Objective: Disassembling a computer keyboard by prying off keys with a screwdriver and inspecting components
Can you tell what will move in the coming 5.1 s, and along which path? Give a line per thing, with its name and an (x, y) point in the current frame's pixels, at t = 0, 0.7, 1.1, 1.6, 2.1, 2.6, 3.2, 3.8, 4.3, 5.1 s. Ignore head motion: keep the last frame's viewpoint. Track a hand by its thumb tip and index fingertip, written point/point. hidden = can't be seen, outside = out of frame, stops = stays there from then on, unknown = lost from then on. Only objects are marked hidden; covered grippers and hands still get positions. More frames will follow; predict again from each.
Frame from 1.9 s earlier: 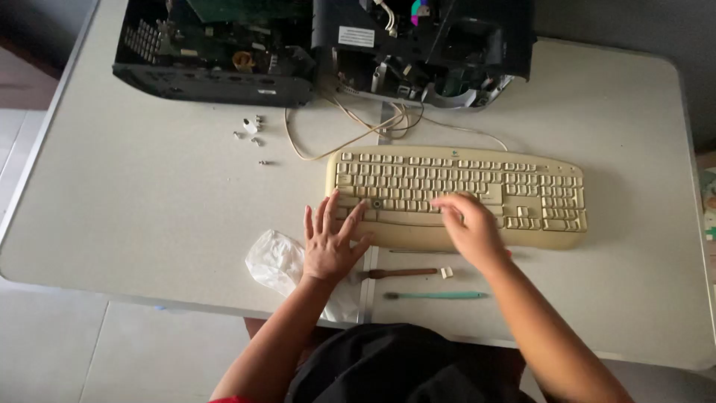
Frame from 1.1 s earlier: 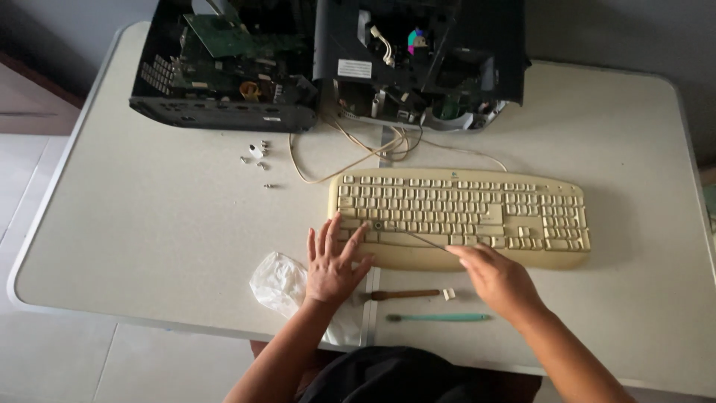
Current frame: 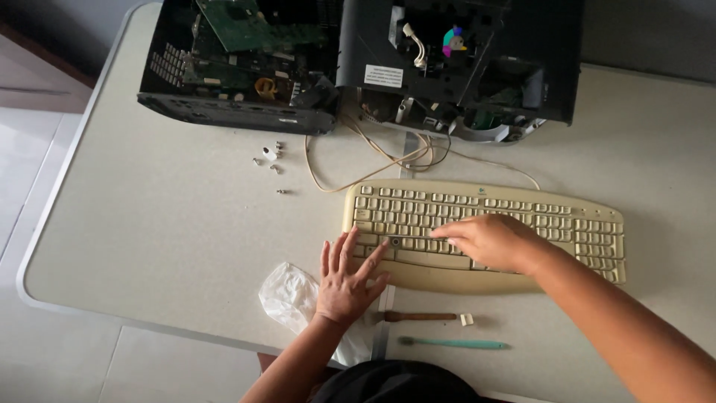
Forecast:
red-handled screwdriver: (464, 238) (466, 256) (461, 255) (463, 251) (458, 276) (456, 273) (459, 269) (456, 259) (459, 273) (472, 241)
left hand: (387, 273)/(387, 244) (388, 275)/(381, 242) (387, 274)/(381, 241) (387, 275)/(381, 243) (385, 276)/(382, 245) (385, 275)/(381, 243) (384, 276)/(381, 243) (385, 275)/(382, 243) (384, 274)/(379, 243) (390, 245)/(372, 231)
right hand: (453, 237)/(434, 237) (477, 267)/(460, 259) (462, 264)/(448, 257) (469, 252)/(454, 246) (451, 285)/(445, 274) (450, 272)/(450, 276) (453, 272)/(453, 276) (448, 258)/(449, 264) (457, 277)/(455, 276) (459, 243)/(453, 238)

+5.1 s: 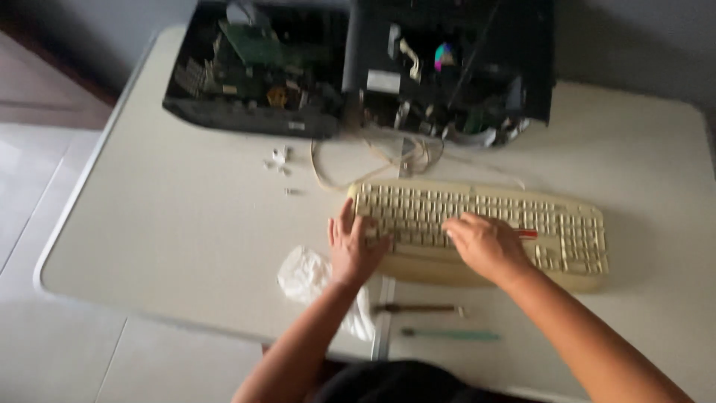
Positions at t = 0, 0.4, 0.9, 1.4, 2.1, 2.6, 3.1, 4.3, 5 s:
red-handled screwdriver: (465, 232) (443, 193) (417, 175) (416, 173) (389, 147) (370, 130) (364, 138) (507, 223) (565, 329)
left hand: (390, 237)/(373, 224) (386, 235)/(373, 223) (385, 233)/(379, 221) (385, 232)/(381, 224) (384, 229)/(374, 224) (384, 231)/(376, 224) (384, 235)/(376, 223) (390, 249)/(393, 233) (393, 257)/(391, 230)
right hand: (454, 234)/(448, 230) (441, 227)/(439, 227) (420, 227)/(438, 233) (415, 225)/(433, 234) (404, 207)/(409, 210) (396, 212)/(398, 209) (387, 220)/(387, 220) (480, 256)/(485, 252) (516, 308)/(513, 296)

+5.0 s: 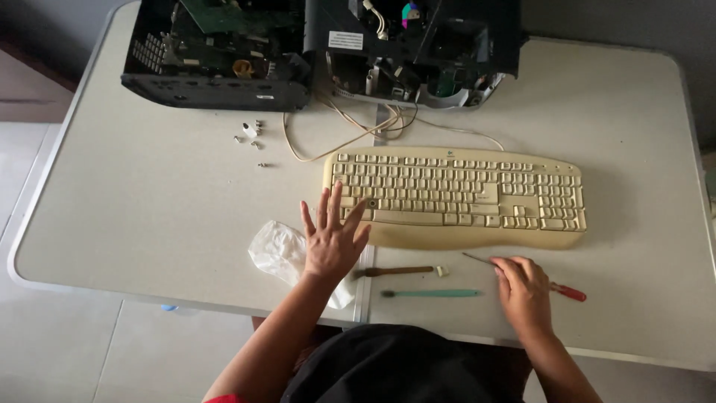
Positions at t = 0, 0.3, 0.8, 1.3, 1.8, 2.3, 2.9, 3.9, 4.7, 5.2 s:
beige keycap: (442, 271) (442, 271) (411, 269) (389, 273) (387, 255) (398, 264) (398, 260) (407, 274) stops
wooden-handled brush: (394, 271) (394, 271) (394, 271) (413, 261) (434, 250) (487, 288) (485, 266) (507, 258) (486, 271) (497, 271)
left hand: (371, 228)/(367, 200) (372, 239)/(368, 211) (396, 290)/(390, 259) (395, 285)/(388, 261) (392, 267)/(390, 242) (404, 276)/(406, 254) (407, 276)/(402, 245) (414, 292)/(413, 258) stops
right hand: (499, 272)/(495, 261) (459, 280)/(455, 259) (424, 274)/(408, 267) (409, 277)/(398, 267) (450, 269)/(447, 267) (510, 304)/(502, 291) (523, 267)/(503, 264) (552, 251)/(537, 252) (527, 256)/(507, 262) (540, 261)/(524, 259)

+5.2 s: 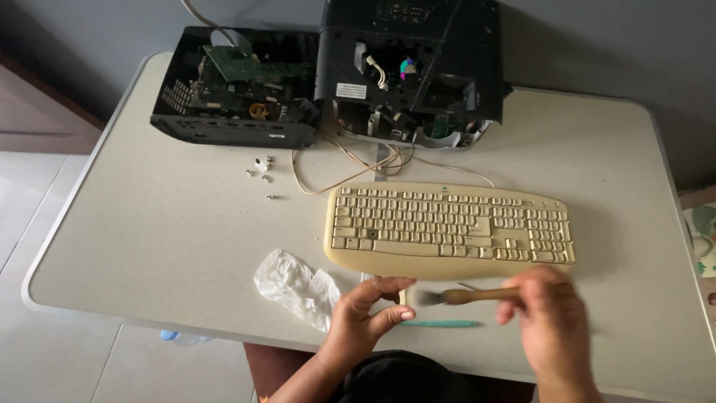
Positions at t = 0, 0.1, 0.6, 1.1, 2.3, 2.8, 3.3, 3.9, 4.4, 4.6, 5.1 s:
beige keycap: (405, 298) (403, 294) (399, 293) (393, 293) (386, 276) (379, 231) (377, 229) (379, 225) (375, 233) stops
wooden-handled brush: (490, 294) (491, 288) (480, 293) (479, 278) (386, 272) stops
left hand: (411, 314)/(408, 282) (408, 310)/(405, 280) (405, 303)/(411, 281) (400, 304)/(391, 289) (379, 276)/(385, 271) (365, 262)/(360, 233) stops
right hand: (530, 287)/(516, 286) (526, 283)/(509, 281) (527, 288)/(508, 288) (510, 276)/(493, 275) (388, 283)/(387, 265) (382, 240)/(379, 228) (378, 236)/(374, 225) (382, 228)/(382, 218) (379, 236)/(376, 235) (378, 238)/(380, 239) (376, 236)/(373, 234)

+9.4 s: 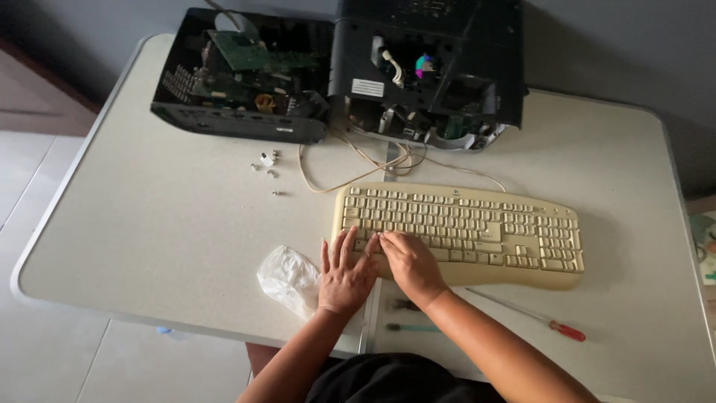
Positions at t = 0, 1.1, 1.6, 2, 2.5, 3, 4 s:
beige keycap: hidden (392, 228) (380, 235) (407, 270) (413, 291) stops
left hand: (375, 265)/(378, 238) (376, 266)/(361, 231) (369, 263)/(362, 233) (395, 281)/(401, 267) (402, 288)/(413, 281) (400, 292)/(413, 282) (406, 294)/(412, 291)
right hand: (386, 246)/(380, 237) (396, 234)/(395, 228) (384, 241)/(384, 230) (411, 280)/(415, 266) (418, 306)/(420, 284) (421, 305)/(422, 283) (425, 301)/(421, 280)

